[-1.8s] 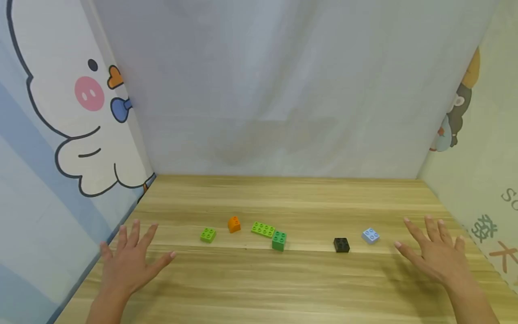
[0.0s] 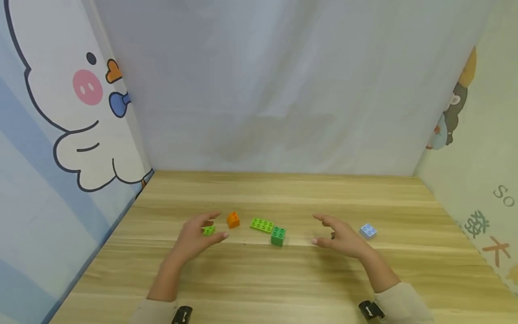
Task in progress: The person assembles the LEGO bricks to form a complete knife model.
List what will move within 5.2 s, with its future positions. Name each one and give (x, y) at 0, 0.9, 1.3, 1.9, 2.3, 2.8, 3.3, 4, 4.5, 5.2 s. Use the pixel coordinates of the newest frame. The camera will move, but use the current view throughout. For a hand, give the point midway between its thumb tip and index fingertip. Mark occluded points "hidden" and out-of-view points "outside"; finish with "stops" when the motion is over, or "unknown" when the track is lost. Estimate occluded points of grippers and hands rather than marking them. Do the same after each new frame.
long lime green plate: (262, 225) (262, 225) (262, 225) (262, 225) (262, 225) (261, 225) (261, 223) (260, 223) (265, 223) (280, 225)
dark green square brick: (278, 236) (278, 236) (278, 236) (278, 236) (278, 236) (280, 236) (288, 235) stops
left hand: (224, 219) (243, 215) (254, 217) (256, 218) (254, 218) (254, 220) (252, 220) (252, 219) (257, 220) (269, 221)
right hand: (307, 222) (285, 220) (279, 224) (274, 229) (276, 232) (277, 232) (285, 231) stops

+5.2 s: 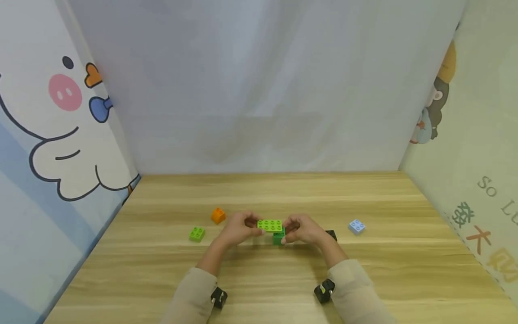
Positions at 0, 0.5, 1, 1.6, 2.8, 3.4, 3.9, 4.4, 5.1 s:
long lime green plate: (270, 226) (276, 227) (280, 229) stops
left hand: (260, 223) (267, 224) (271, 225) (272, 226) (274, 227) (275, 227) (272, 226) (263, 228) (249, 230)

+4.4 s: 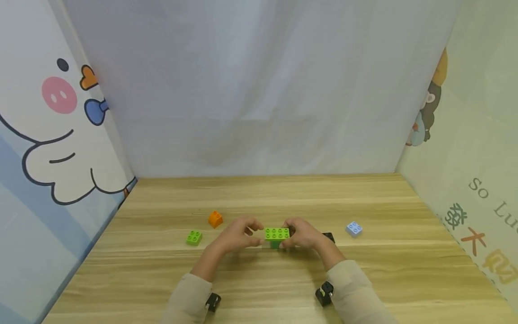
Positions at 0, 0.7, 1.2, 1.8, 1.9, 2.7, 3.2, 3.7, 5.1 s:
small lime green square brick: (194, 238) (194, 238) (194, 238) (194, 238) (194, 238) (194, 238) (194, 238) (196, 238) (208, 230)
left hand: (260, 230) (246, 233) (232, 232) (218, 230) (215, 230) (199, 229) (197, 232) (196, 234) (208, 226)

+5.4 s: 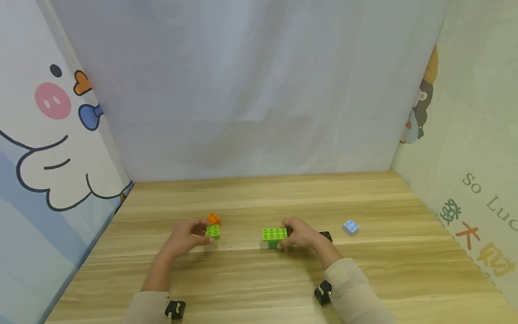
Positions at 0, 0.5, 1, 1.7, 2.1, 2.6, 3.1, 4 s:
small lime green square brick: (213, 231) (224, 229) (231, 228) (252, 226) (260, 225) (270, 225) (271, 227) (274, 229)
left hand: (212, 228) (223, 226) (231, 225) (249, 223) (258, 221) (267, 220) unknown

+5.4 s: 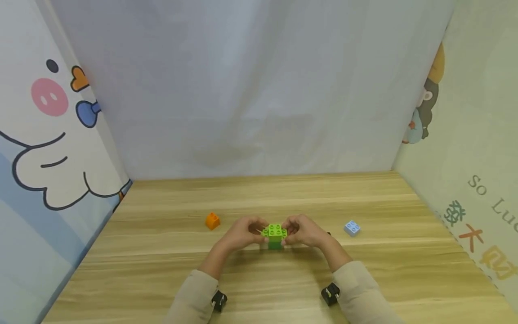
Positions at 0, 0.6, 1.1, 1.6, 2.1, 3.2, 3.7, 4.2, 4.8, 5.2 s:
black square brick: (326, 237) (326, 237) (326, 237) (326, 237) (326, 237) (326, 237) (324, 237) (319, 234) (308, 232) (300, 227)
right hand: (278, 233) (278, 232) (278, 228) (285, 227) (298, 226) (318, 233) (319, 233) (314, 231) (302, 228) (295, 225)

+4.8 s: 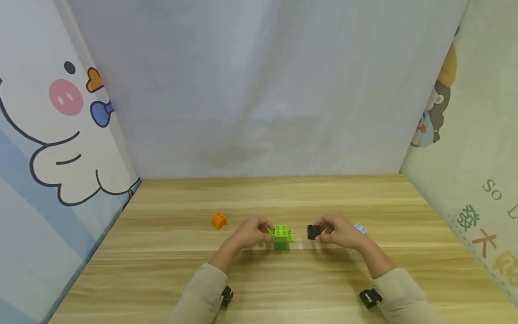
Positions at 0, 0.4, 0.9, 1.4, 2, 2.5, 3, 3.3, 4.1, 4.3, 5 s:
black square brick: (313, 232) (305, 228) (299, 225) (292, 223) (284, 225) stops
right hand: (308, 228) (301, 225) (296, 222) (289, 221) (282, 222) (279, 223) (278, 224) (278, 224) (280, 223) (284, 222) (309, 224)

